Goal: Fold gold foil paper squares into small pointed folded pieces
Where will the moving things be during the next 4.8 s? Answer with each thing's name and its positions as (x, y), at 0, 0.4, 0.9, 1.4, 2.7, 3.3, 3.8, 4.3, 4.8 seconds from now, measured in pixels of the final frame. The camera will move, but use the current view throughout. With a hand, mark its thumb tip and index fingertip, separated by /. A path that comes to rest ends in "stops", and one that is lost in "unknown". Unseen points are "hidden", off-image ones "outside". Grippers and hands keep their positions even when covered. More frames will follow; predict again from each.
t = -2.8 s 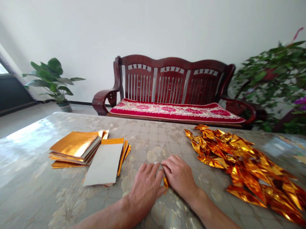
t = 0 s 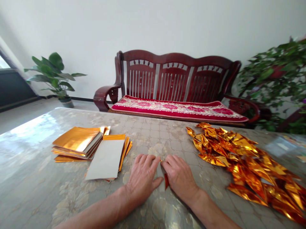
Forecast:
folded gold foil paper: (164, 176) (164, 176) (164, 175) (165, 175) (165, 175) (164, 170) (162, 169) (160, 166) (159, 165)
left hand: (160, 176)/(161, 159) (163, 177)/(162, 161) (163, 177)/(162, 160) (163, 178)/(162, 160) (162, 176)/(162, 161) (160, 175)/(157, 178) (157, 173)/(157, 176) (156, 175)/(156, 175) (164, 190)/(165, 173)
right hand: (165, 164)/(164, 169) (168, 165)/(164, 166) (171, 164)/(166, 167) (168, 166)/(162, 166) (174, 169)/(166, 173) (175, 172)/(167, 175) (169, 168)/(163, 172) (165, 169)/(163, 170) (166, 167)/(162, 169)

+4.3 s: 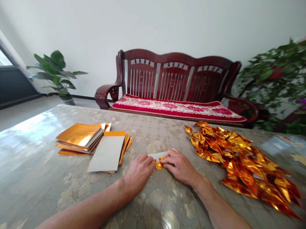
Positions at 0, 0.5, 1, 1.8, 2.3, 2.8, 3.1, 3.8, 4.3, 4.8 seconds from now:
left hand: (153, 170)/(154, 169) (161, 183)/(162, 168) (162, 185)/(162, 166) (154, 162)/(155, 160) (153, 163)/(153, 155) (154, 161)/(151, 157) (155, 161)/(150, 157) (153, 158)/(151, 157) (152, 158)/(151, 158) (152, 157)/(152, 160)
right hand: (163, 164)/(160, 165) (163, 163)/(160, 164) (163, 161)/(162, 165) (163, 160)/(164, 156) (161, 162)/(164, 158) (156, 166)/(160, 156) (157, 167)/(159, 155) (164, 159)/(165, 159) stops

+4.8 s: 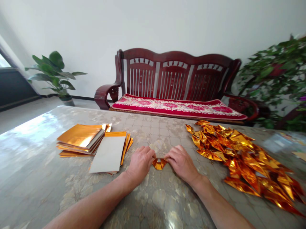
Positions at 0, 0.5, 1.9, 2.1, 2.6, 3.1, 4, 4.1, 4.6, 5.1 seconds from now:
folded gold foil paper: (160, 163) (159, 163) (159, 166) (159, 163) (161, 158) (164, 158) (162, 159) (162, 157) (162, 150) (166, 166)
left hand: (154, 157)/(154, 159) (152, 159)/(151, 161) (151, 161)/(149, 162) (151, 157)/(150, 160) (156, 157)/(154, 160) (158, 158)/(158, 161) (156, 158)/(157, 161) (155, 157)/(157, 160) (158, 152)/(158, 157) (160, 156)/(159, 152)
right hand: (166, 157)/(165, 160) (167, 159)/(166, 161) (167, 160)/(169, 162) (168, 160)/(168, 160) (166, 158)/(162, 158) (164, 157)/(164, 159) (169, 155)/(168, 161) (171, 152)/(168, 156) (163, 152)/(163, 149) (164, 156)/(162, 160)

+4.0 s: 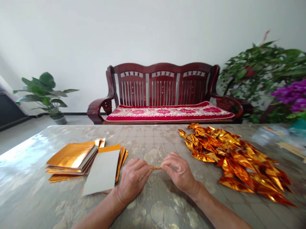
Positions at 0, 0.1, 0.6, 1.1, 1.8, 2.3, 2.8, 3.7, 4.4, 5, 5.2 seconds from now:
folded gold foil paper: (156, 169) (156, 166) (156, 159) (160, 176) (155, 160) (156, 162) (155, 162) (153, 168) (153, 172) stops
left hand: (150, 169)/(152, 171) (150, 167)/(152, 170) (151, 162)/(153, 167) (154, 166)/(152, 162) (149, 160)/(146, 162) (149, 162)/(147, 164) (156, 164)/(156, 162) (152, 165)/(156, 164) (153, 164)/(153, 171) stops
right hand: (162, 163)/(162, 170) (164, 160)/(162, 165) (156, 161)/(157, 158) (157, 166)/(156, 170) (166, 153)/(160, 153) (162, 158)/(161, 155) (157, 161)/(158, 165) (158, 160)/(157, 163) (162, 154)/(159, 158) (156, 161)/(153, 163) (155, 162)/(154, 165)

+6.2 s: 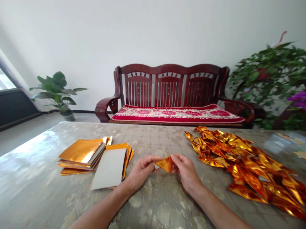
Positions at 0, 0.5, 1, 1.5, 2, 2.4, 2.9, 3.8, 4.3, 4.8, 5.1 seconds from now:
folded gold foil paper: (165, 164) (166, 165) (160, 164) (160, 167) stops
left hand: (157, 163)/(162, 161) (159, 168)/(163, 165) (152, 163)/(154, 159) (153, 166)/(153, 168) (153, 166)/(154, 166) (152, 167)/(154, 167) (152, 167)/(154, 168) (153, 167)/(156, 168) (155, 168)/(159, 170) (156, 167)/(159, 171) (158, 169)/(161, 172)
right hand: (171, 155)/(170, 160) (171, 155)/(171, 160) (167, 160)/(169, 162) (167, 165)/(168, 166) (168, 166)/(168, 168) (168, 165)/(169, 167) (168, 165)/(167, 166) (169, 165)/(164, 166) (171, 167)/(162, 167) (168, 171)/(165, 173) (167, 171)/(163, 173)

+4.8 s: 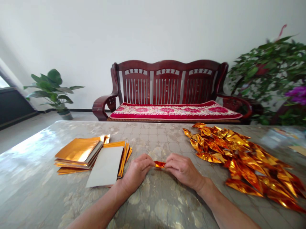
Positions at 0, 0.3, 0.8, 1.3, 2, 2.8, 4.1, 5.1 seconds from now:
left hand: (153, 164)/(156, 168) (156, 166)/(159, 169) (155, 167)/(159, 167) (158, 169)/(161, 170) (157, 169)/(160, 171) (156, 170)/(160, 174) (158, 170)/(159, 175) (152, 167)/(161, 165)
right hand: (166, 167)/(162, 170) (165, 168)/(161, 170) (164, 168)/(158, 168) (163, 170)/(158, 170) (164, 169)/(160, 172) (164, 170)/(160, 173) (162, 170)/(159, 174) (165, 167)/(156, 165)

